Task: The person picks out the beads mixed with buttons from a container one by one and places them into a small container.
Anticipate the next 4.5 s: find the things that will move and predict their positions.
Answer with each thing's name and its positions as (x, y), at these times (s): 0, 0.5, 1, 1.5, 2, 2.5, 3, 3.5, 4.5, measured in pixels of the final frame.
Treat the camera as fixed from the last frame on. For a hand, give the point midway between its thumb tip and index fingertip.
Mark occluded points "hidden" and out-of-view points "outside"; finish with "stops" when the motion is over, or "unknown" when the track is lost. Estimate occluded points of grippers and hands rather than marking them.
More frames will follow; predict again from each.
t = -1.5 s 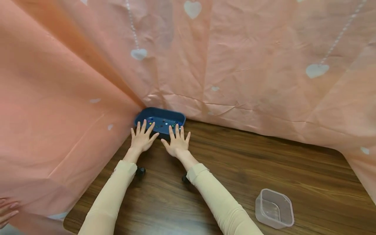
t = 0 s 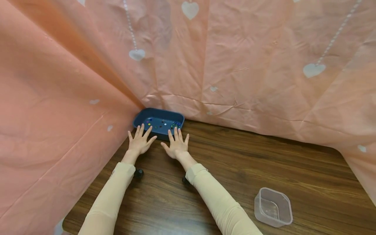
blue plastic tray: (159, 123) (159, 124) (160, 126) (162, 128) (164, 131) (167, 134) (170, 138) (173, 142) (181, 149)
left hand: (157, 132) (158, 134) (159, 136) (161, 140) unknown
right hand: (168, 136) (169, 137) (171, 139) (173, 143) unknown

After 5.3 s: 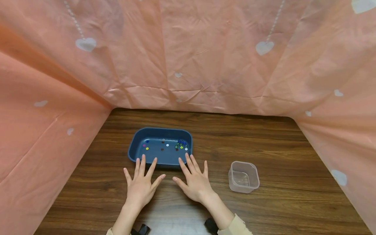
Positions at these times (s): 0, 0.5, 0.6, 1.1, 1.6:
blue plastic tray: (160, 147) (165, 150) (167, 151) (173, 156) (181, 162)

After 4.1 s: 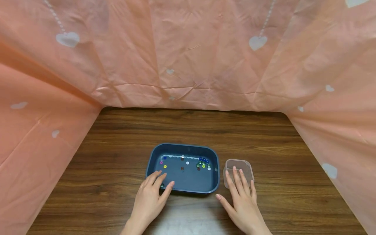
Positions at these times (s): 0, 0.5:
right hand: (225, 183) (239, 176)

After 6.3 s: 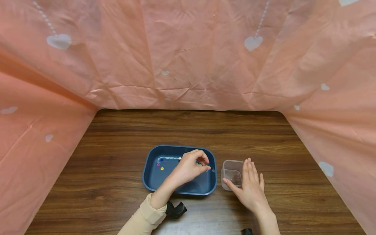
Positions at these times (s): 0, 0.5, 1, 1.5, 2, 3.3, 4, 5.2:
small green bead: (207, 165) (218, 163) (228, 162) (236, 162) hidden (240, 181) stops
left hand: (212, 166) (223, 164) (234, 163) (243, 163) (242, 161) (229, 157) (222, 157) (209, 159)

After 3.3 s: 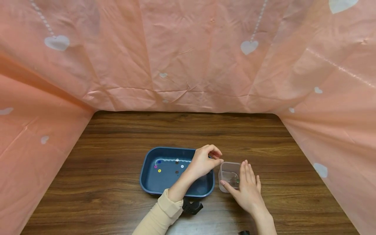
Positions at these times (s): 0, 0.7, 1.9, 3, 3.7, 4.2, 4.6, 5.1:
left hand: (226, 158) (219, 159) (206, 160) (200, 164) (199, 169) (200, 170) (198, 170) (196, 171)

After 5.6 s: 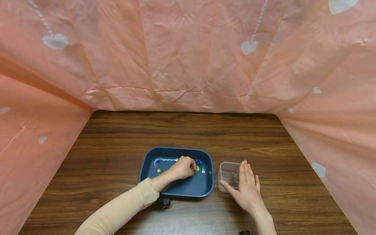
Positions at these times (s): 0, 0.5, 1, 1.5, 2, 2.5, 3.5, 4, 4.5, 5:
small green bead: (193, 170) (194, 171) (196, 171) (199, 169) (205, 166) (215, 165) (228, 166) (231, 167) (234, 166) (233, 181)
left hand: (198, 173) (199, 173) (199, 173) (202, 170) (210, 167) (219, 165) (232, 165) (236, 167) (238, 165) (236, 163)

